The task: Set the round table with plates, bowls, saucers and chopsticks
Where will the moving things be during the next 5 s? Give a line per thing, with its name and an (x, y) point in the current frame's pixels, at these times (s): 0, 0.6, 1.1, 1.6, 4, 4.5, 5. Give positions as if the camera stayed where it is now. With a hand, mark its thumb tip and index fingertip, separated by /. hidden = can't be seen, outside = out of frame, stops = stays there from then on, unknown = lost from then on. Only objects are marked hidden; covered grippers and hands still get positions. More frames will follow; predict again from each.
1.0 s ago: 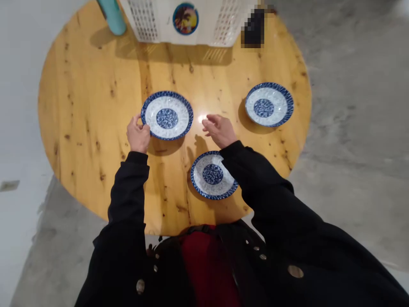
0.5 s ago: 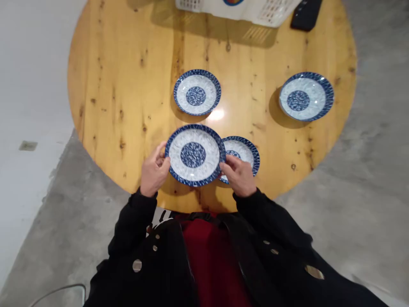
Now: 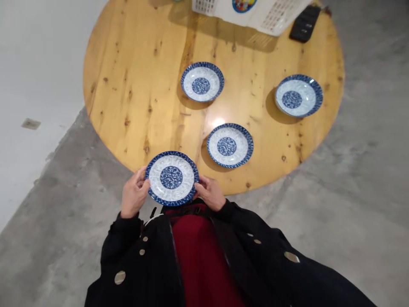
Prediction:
blue and white patterned plate: (172, 178) (187, 212) (123, 210) (116, 178) (141, 120) stops
blue and white patterned plate: (202, 82) (202, 82) (202, 82) (202, 82) (202, 82) (202, 83) (175, 74)
left hand: (151, 180)/(149, 169) (164, 214)/(159, 198) (100, 213)/(100, 193) (95, 171)/(107, 164) (174, 64)/(177, 66) (187, 73)/(191, 71) (155, 65)/(162, 64)
right hand: (194, 184)/(192, 185) (208, 216)/(206, 217) (153, 211)/(149, 211) (138, 192)/(137, 190) (185, 121)/(186, 121) (206, 99)/(208, 104) (179, 88)/(181, 92)

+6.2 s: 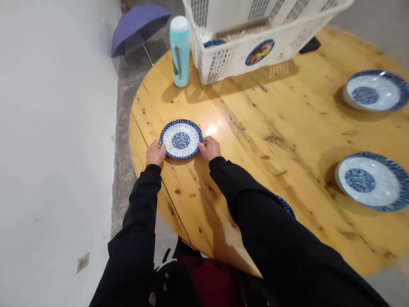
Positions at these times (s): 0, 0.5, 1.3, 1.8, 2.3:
blue and white patterned plate: (285, 207) (285, 207) (269, 210) (260, 203) (257, 198)
blue and white patterned plate: (181, 139) (182, 137) (185, 132) stops

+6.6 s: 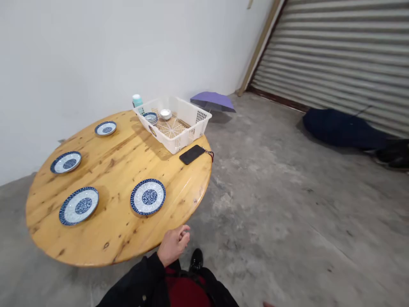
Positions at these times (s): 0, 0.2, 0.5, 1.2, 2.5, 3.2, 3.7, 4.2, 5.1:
small blue and white bowl: (150, 118) (150, 118) (150, 118) (150, 118) hidden (171, 98) (195, 174) (188, 243) (126, 209)
left hand: (187, 234)/(190, 233) (182, 222)/(186, 222) (166, 202)/(170, 201) (152, 122)/(148, 122) unknown

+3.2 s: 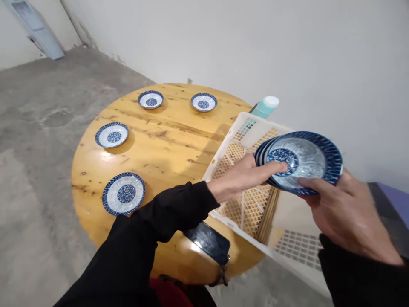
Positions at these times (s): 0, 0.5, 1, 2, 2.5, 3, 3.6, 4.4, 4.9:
small blue and white bowl: (303, 162) (117, 279) (46, 278) (96, 178) (140, 143) (162, 130) (161, 129) (159, 127) (127, 188)
right hand: (294, 178)/(303, 173) (126, 288)/(141, 261) (48, 292)/(65, 261) (96, 188)/(109, 180) (136, 151)/(145, 149) (158, 137)/(166, 136) unknown

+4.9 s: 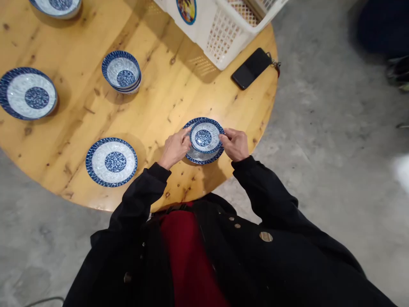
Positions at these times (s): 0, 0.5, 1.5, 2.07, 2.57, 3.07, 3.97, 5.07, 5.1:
small blue and white bowl: (206, 136) (206, 140) (207, 142) (206, 142) (206, 141) (205, 145) stops
small blue and white bowl: (121, 71) (121, 71) (121, 71) (121, 71) (121, 71) (121, 71) (121, 71) (123, 80) (123, 80)
left hand: (188, 140)/(195, 132) (192, 141)/(197, 136) (167, 192)/(168, 181) (126, 221)/(130, 207) (126, 223)/(130, 209) (123, 224)/(127, 210) (63, 264)/(74, 244) (54, 172)/(70, 166) (54, 171)/(70, 166)
right hand: (221, 136)/(224, 142) (219, 138)/(219, 143) (230, 150)/(229, 152) (214, 151)/(213, 156) (212, 153)/(213, 155) (213, 154)/(213, 159) (164, 196)/(165, 194) unknown

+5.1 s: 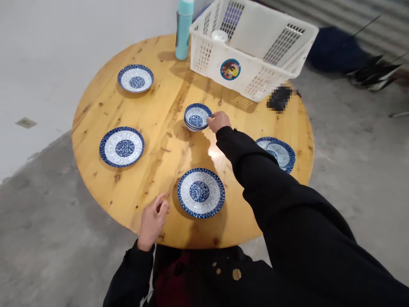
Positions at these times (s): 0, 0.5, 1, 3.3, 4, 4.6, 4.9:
small blue and white bowl: (198, 116) (201, 116) (213, 150) (206, 195) stops
small blue and white bowl: hidden hidden (197, 115) (195, 116) (164, 145) (121, 187) (116, 200)
left hand: (168, 201)/(169, 195) (170, 177)/(172, 174) (186, 149)/(192, 148) (182, 129)/(184, 121) (183, 120)/(183, 112) (123, 189)/(129, 189) (115, 197)/(121, 197)
right hand: (207, 118)/(207, 121) (212, 117)/(212, 114) (224, 161)/(224, 157) (206, 119)/(211, 121) unknown

